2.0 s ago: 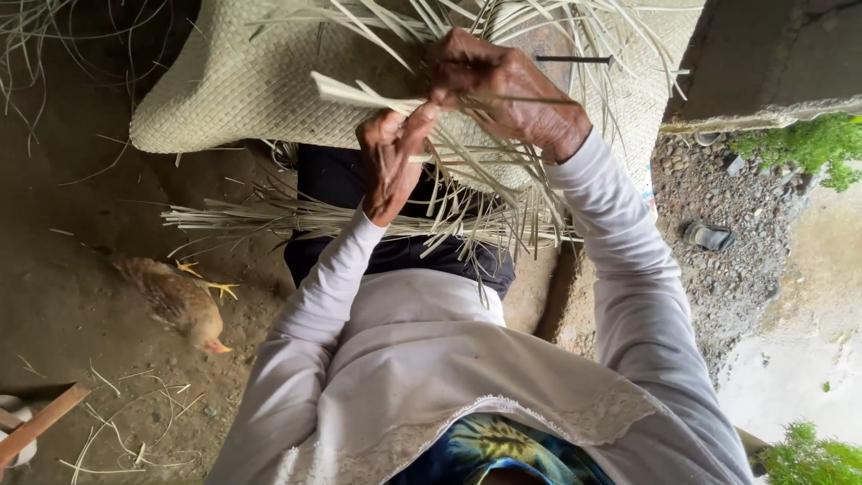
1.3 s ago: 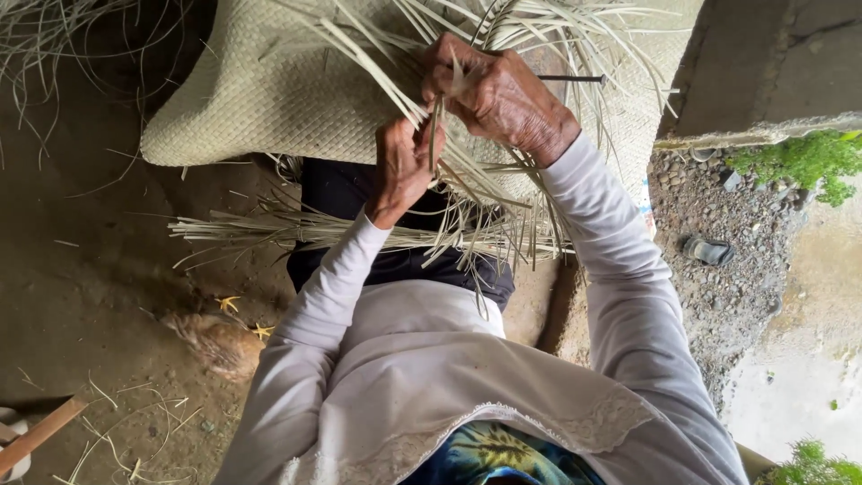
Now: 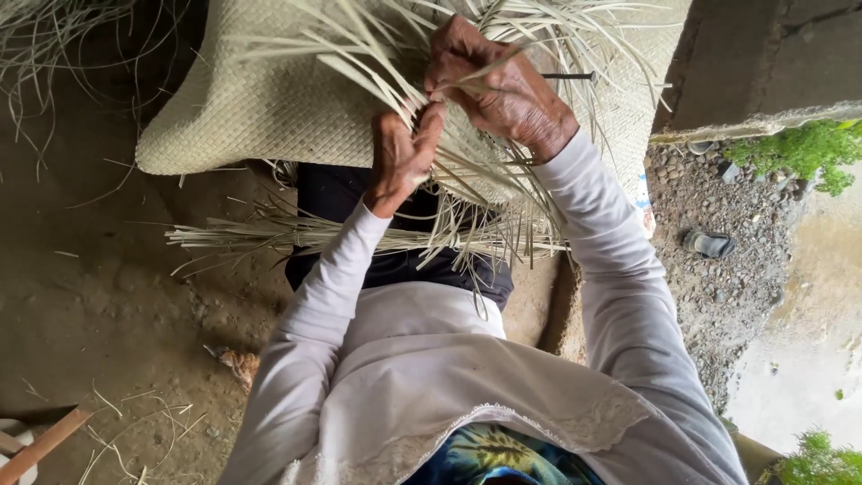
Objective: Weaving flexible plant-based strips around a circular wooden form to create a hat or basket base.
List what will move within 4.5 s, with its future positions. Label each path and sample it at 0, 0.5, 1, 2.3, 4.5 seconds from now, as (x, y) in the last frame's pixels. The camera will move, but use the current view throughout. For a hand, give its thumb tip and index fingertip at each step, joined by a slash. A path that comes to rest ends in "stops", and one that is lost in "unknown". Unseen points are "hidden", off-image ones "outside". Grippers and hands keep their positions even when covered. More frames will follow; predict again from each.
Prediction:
partly woven straw hat on round wooden form: (496, 128) (496, 130) (490, 123) (502, 111) (505, 109)
left hand: (434, 113)/(429, 106) (433, 111)/(405, 135) (442, 100)/(409, 103) (434, 93)/(430, 106) (88, 166)/(106, 178)
right hand: (431, 80)/(439, 87) (441, 98)/(448, 104) (449, 73)/(464, 59) (597, 202)/(592, 211) outside

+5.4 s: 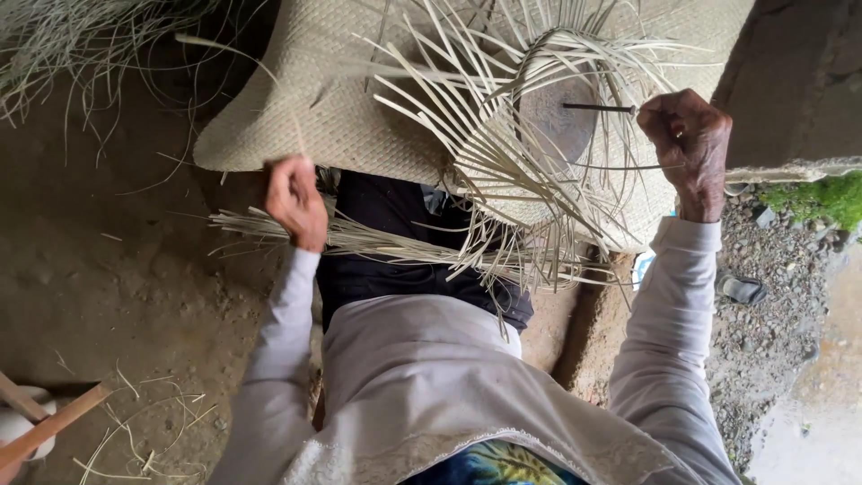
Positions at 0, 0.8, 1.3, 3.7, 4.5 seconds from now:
single pale straw strip: (267, 74) (376, 162) (377, 51) hidden hidden
left hand: (305, 168)/(304, 161) (351, 211)/(351, 211) (381, 95)/(372, 73) (458, 144)/(442, 140) (441, 120)/(451, 124)
right hand: (642, 112)/(647, 110) (627, 136)/(632, 127) (630, 144)/(636, 135) unknown

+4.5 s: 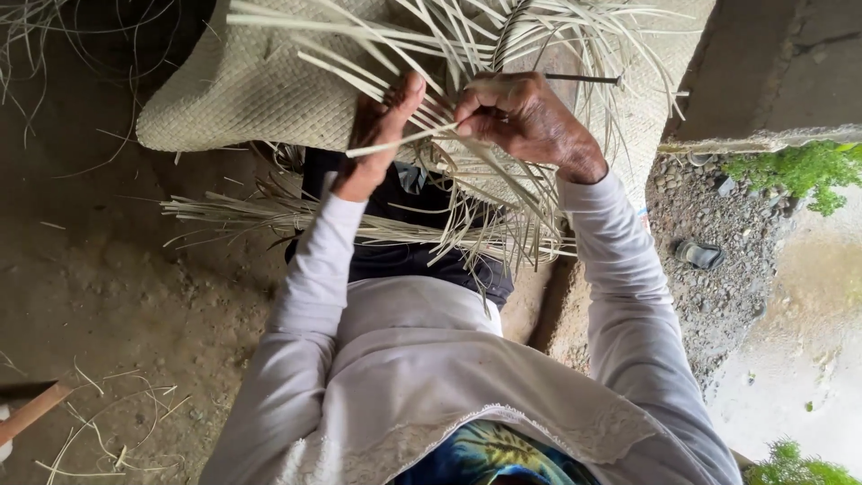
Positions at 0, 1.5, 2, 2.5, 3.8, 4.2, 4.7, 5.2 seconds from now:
left hand: (420, 91)/(430, 95) (441, 140)/(436, 137) (442, 141)/(437, 141) (438, 142)/(436, 142) (444, 136)/(434, 124) (436, 131)/(435, 129) (443, 133)/(429, 126) (442, 124)/(435, 139)
right hand: (463, 123)/(461, 126) (498, 63)/(502, 76) (464, 101)/(476, 106) (449, 126)/(443, 126) (443, 106)/(449, 98) (450, 137)/(440, 127) (440, 105)/(442, 101) (436, 85)/(453, 88)

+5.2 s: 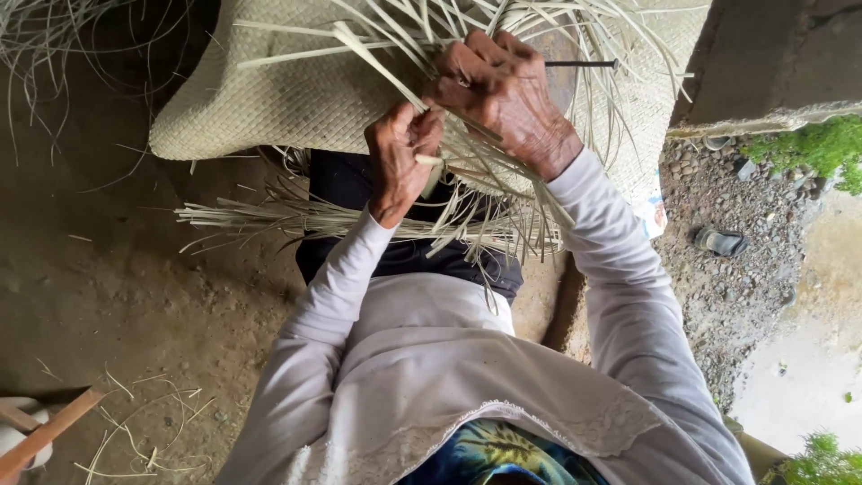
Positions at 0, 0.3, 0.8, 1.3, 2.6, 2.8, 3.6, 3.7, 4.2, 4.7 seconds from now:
partly woven straw hat on round wooden form: (506, 108) (515, 106) (518, 101) (516, 108) (523, 109) (526, 109) (528, 105) (523, 105) (513, 126) (521, 117)
left hand: (436, 119)/(430, 134) (445, 108)/(424, 134) (438, 106)/(419, 138) (443, 123)/(441, 133) (461, 117)/(447, 120) (460, 112)/(454, 109) (434, 72)/(470, 85) (387, 71)/(465, 81) (488, 115)/(437, 90) (488, 108)/(485, 97)
right hand: (427, 80)/(444, 82) (453, 76)/(446, 61) (455, 126)/(483, 128) (527, 132)/(537, 153) (699, 188)/(775, 63) unknown

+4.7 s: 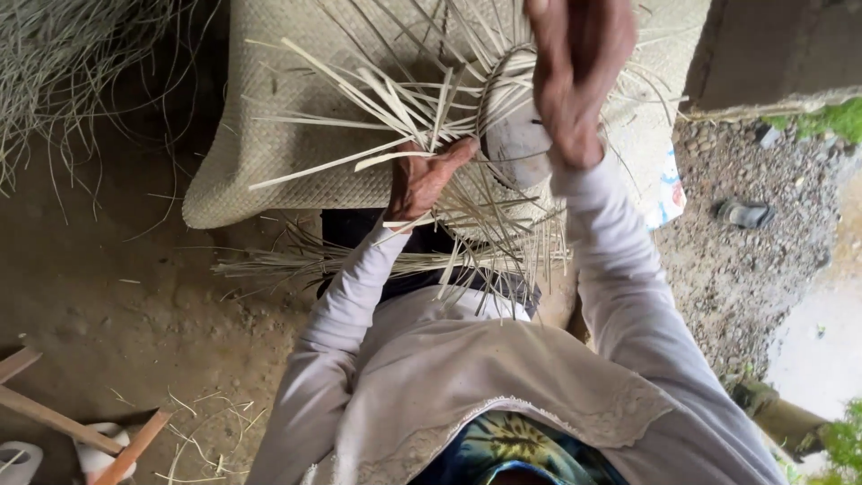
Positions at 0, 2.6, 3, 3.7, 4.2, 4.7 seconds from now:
partly woven straw hat on round wooden form: (505, 151) (498, 165) (490, 162) stops
left hand: (474, 143)/(465, 140) (422, 231)/(422, 189) (411, 193)/(410, 196) (416, 195)/(416, 190) stops
right hand: outside (377, 253)/(365, 251) (490, 129)/(485, 123) (456, 153)/(462, 137) (426, 176)/(404, 162) (418, 193)/(418, 187)

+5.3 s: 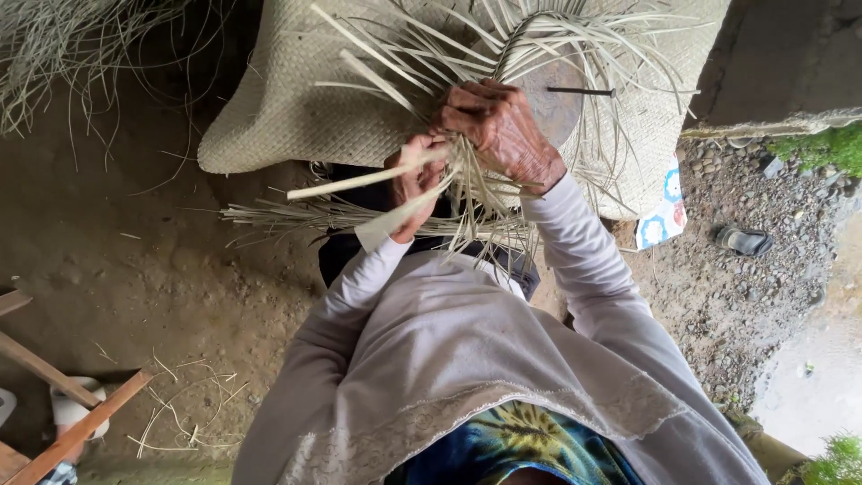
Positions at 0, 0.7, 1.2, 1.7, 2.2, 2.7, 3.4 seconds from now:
left hand: (444, 150)/(443, 138) (450, 145)/(444, 142) (414, 156)/(434, 124) (450, 138)/(451, 133) stops
right hand: (442, 121)/(452, 124) (447, 144)/(447, 134) (442, 111)/(444, 110) (458, 140)/(449, 130) (485, 113)/(455, 96) (449, 132)/(457, 124) (460, 103)/(462, 99)

